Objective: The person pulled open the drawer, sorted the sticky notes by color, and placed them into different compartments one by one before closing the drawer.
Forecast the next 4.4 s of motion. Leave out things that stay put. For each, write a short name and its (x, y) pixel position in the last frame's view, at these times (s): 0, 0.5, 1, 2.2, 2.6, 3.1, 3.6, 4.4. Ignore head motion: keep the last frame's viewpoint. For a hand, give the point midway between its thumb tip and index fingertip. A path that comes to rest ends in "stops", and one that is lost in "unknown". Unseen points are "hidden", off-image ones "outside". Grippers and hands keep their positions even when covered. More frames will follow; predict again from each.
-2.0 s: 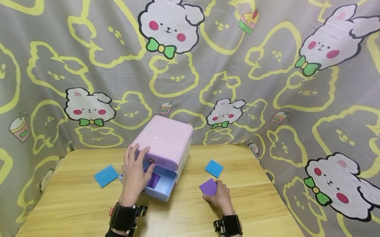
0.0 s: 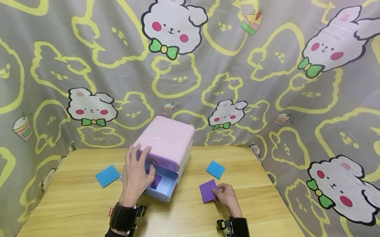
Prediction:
purple sticky note pad: (208, 191) (204, 185) (198, 180) (178, 183) (169, 180) (169, 178) (164, 182) (161, 184)
right hand: (214, 192) (210, 186) (204, 181) (184, 183) (176, 180) (175, 179) (170, 183) (164, 183)

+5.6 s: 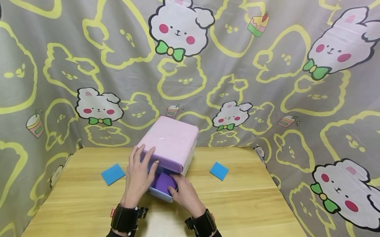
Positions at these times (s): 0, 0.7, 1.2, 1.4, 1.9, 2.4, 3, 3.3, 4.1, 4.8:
light blue plastic drawer: (158, 190) (158, 190) (158, 190) (158, 190) (158, 190) (158, 190) (160, 188) (161, 186) (164, 181) (165, 178)
right hand: (169, 182) (169, 183) (169, 183) (169, 183) (170, 182) (173, 175) (171, 182) (171, 181) (175, 175) (175, 171)

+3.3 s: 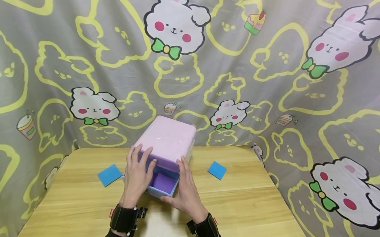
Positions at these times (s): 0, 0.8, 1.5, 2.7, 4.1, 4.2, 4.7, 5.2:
light blue plastic drawer: (158, 187) (161, 181) (162, 178) (161, 175) stops
right hand: (169, 181) (172, 176) (172, 171) (174, 169) (174, 167) (173, 167) (172, 162) (173, 162)

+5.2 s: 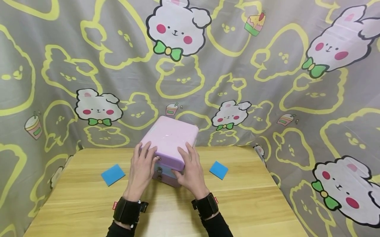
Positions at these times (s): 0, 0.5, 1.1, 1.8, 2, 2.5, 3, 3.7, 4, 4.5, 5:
left hand: (156, 154) (157, 154) (157, 154) (153, 159) (152, 162) (158, 182) (161, 184) (161, 185) (160, 184) (161, 179) (160, 180)

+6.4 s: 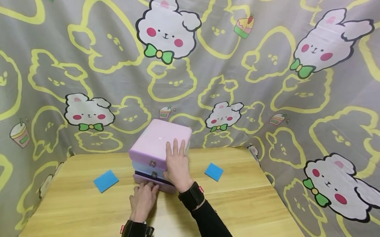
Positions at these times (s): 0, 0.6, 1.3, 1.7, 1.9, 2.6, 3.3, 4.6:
purple plastic drawer: (154, 182) (154, 183) (153, 182) (152, 183) (152, 183) (151, 185) (151, 185) (150, 191)
left hand: (155, 187) (155, 188) (153, 187) (153, 188) (154, 189) (152, 190) (153, 192) (148, 202)

